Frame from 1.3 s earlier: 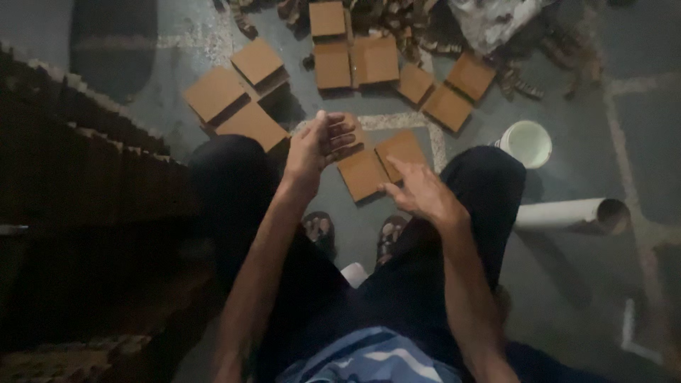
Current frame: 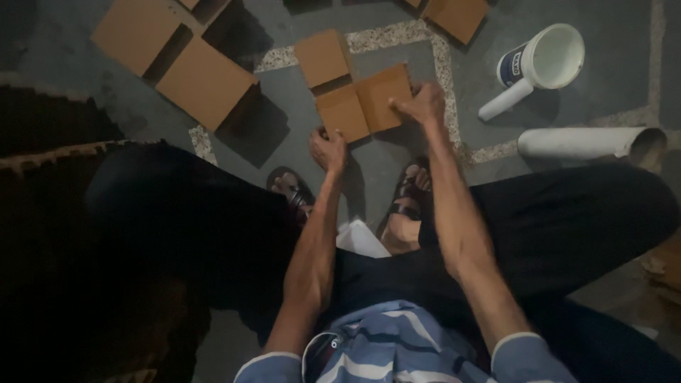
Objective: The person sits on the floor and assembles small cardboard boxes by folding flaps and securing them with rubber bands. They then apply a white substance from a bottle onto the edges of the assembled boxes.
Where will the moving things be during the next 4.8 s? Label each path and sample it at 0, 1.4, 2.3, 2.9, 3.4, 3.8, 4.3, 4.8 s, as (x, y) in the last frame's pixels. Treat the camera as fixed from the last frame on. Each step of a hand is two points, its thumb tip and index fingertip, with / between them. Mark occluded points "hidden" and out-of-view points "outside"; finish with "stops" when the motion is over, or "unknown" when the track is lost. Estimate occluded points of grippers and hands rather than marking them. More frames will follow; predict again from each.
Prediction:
three-panel cardboard corner piece: (349, 98) (351, 116) (359, 127) (370, 123) stops
bunch of rubber bands: hidden (467, 162) (467, 162) (476, 161) (449, 125) (445, 125) stops
thin rubber band: hidden hidden hidden hidden hidden hidden (453, 129) (386, 96)
left hand: (335, 130)/(325, 130) (334, 82)/(347, 72) (375, 111)/(367, 92) (378, 100)/(371, 80) (380, 99)/(375, 79) (379, 103)/(370, 80) (374, 103)/(368, 81) (376, 96)/(371, 75)
right hand: (390, 102)/(408, 96) (377, 129)/(389, 106) (377, 128)/(387, 105) (466, 149)/(487, 150) (451, 122)/(468, 116) (439, 128)/(443, 121) (450, 127)/(450, 126) (396, 93)/(394, 90)

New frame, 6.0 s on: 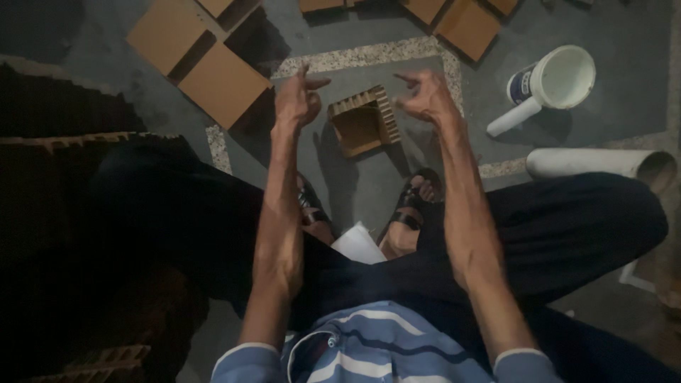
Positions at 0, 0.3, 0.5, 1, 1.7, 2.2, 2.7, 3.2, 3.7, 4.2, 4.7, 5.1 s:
three-panel cardboard corner piece: (363, 121) (365, 122) (365, 119) (373, 117) (381, 114) (392, 60) (382, 124) (382, 124) (384, 120) (394, 134) stops
thin rubber band: (360, 96) (360, 128) (366, 121) hidden hidden hidden (396, 118) (394, 116) (406, 112) (414, 141) (422, 126) (423, 130)
left hand: (307, 95)/(316, 63) (330, 116)/(339, 103) (317, 116)/(308, 102) (376, 94)/(340, 54) (381, 104)/(373, 80) (393, 94)/(371, 74) (371, 116)/(355, 91) (374, 100)/(355, 86) (379, 98)/(357, 95) (394, 113)/(369, 105) (400, 113)/(375, 102) (402, 114)/(381, 100)
right hand: (399, 104)/(397, 75) (385, 125)/(390, 90) (385, 122)/(387, 92) (412, 133)/(407, 122) (398, 118)/(387, 115) (402, 102)/(392, 92) (479, 43)/(467, 8) (437, 52)/(443, 17) (450, 62)/(457, 29) (467, 55)/(477, 24) (469, 22)/(481, 4) (485, 24)/outside

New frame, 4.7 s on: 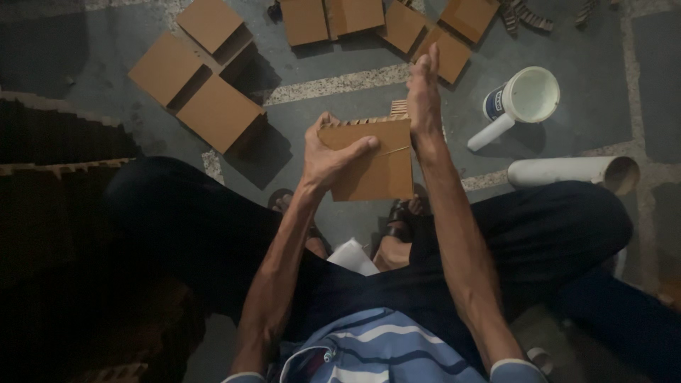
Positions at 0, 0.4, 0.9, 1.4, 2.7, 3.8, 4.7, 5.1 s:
three-panel cardboard corner piece: (371, 159) (371, 160) (370, 157) (370, 156) (365, 140) (385, 150) (379, 159) (378, 157)
thin rubber band: (395, 151) (395, 155) (393, 148) (392, 152) (372, 138) (390, 149) (390, 156) (390, 157)
left hand: (373, 140)/(350, 132) (374, 141)/(355, 130) (370, 138)/(349, 131) (369, 137)/(348, 131) (346, 122)/(333, 121) (367, 132)/(351, 132) (369, 136)/(350, 137) (368, 139)/(349, 139)
right hand: (428, 58)/(439, 42) (443, 60)/(456, 36) (441, 65)/(465, 31) (446, 66)/(480, 34) (438, 99)/(474, 56) (468, 154)/(483, 100) (417, 180)/(450, 116) (411, 175)/(446, 108)

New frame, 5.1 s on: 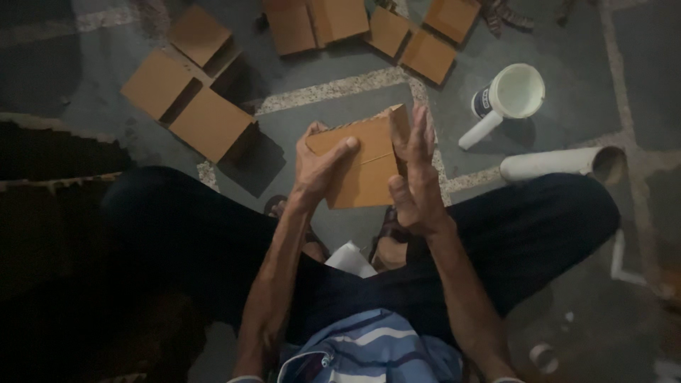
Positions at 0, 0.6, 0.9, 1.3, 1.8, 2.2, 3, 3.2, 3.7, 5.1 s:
three-panel cardboard corner piece: (365, 160) (359, 146) (359, 146) (361, 148) (364, 149) (371, 159) (366, 156) (368, 159) (364, 146) (345, 110)
thin rubber band: (377, 159) (354, 147) (352, 153) (355, 153) (365, 158) (373, 161) (373, 159) (376, 163) (360, 154) (344, 107)
left hand: (353, 142)/(336, 143) (325, 135)/(318, 134) (322, 136)/(319, 131) (325, 136)/(322, 133) (329, 136)/(328, 134) (345, 143)/(335, 136) (349, 139)/(333, 135) (352, 140)/(340, 139) (329, 134)/(324, 130) (312, 124)/(318, 108)
right hand: (393, 176)/(425, 108) (396, 201)/(426, 132) (373, 220)/(403, 158) (380, 240)/(399, 185) (386, 230)/(410, 171) (422, 222)/(444, 151) (399, 198)/(422, 133) (401, 193)/(428, 124) (455, 221)/(470, 148) (338, 180)/(389, 134)

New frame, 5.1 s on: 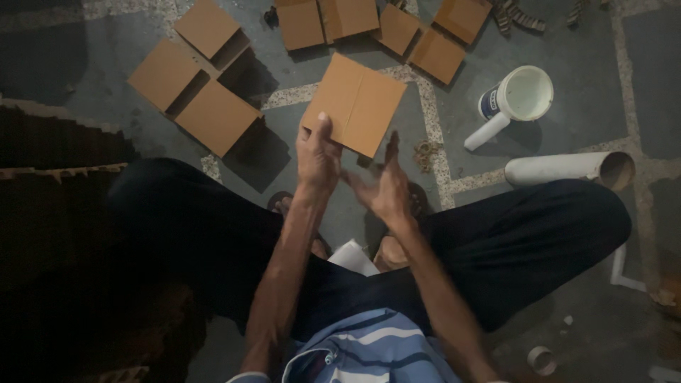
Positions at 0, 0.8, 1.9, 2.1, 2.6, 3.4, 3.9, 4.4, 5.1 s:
three-panel cardboard corner piece: (435, 40) (435, 40) (415, 50) (373, 83) (322, 145) (329, 148) (334, 156) (337, 164) (337, 168)
left hand: (322, 118)/(328, 101) (324, 128)/(320, 119) (319, 143)/(322, 140) (321, 139)/(317, 142) (322, 172)/(305, 173) (317, 145)/(295, 130) (329, 130)/(327, 119) (333, 157)/(341, 139) (338, 158)/(346, 140)
right hand: (345, 175)/(398, 131) (633, 125)/(624, 94) (429, 88)/(440, 57) (379, 129)/(402, 86) (358, 151)/(383, 123) (354, 160)/(362, 141) stops

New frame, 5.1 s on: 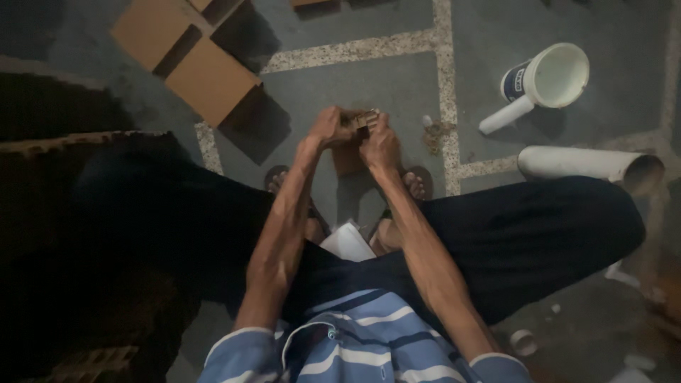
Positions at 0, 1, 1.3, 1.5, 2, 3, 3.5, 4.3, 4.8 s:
three-panel cardboard corner piece: (352, 143) (368, 146) stops
thin rubber band: hidden hidden hidden hidden (388, 116) (412, 110) (376, 110) (375, 108) (408, 98)
left hand: (353, 130)/(362, 110) (367, 123)/(374, 107) (374, 124)/(374, 107) (370, 124)/(374, 106) (365, 121)/(371, 105) (364, 119)/(372, 103) (367, 119)/(371, 105) (369, 126)/(371, 106) (367, 119)/(370, 106)
right hand: (370, 136)/(380, 118) (450, 144)/(459, 148) (443, 159)/(447, 159) (442, 146)/(448, 144) (386, 115)/(392, 103) (409, 102)/(409, 98) (377, 112)/(379, 105) (375, 107)/(376, 100) (406, 93)/(410, 81)

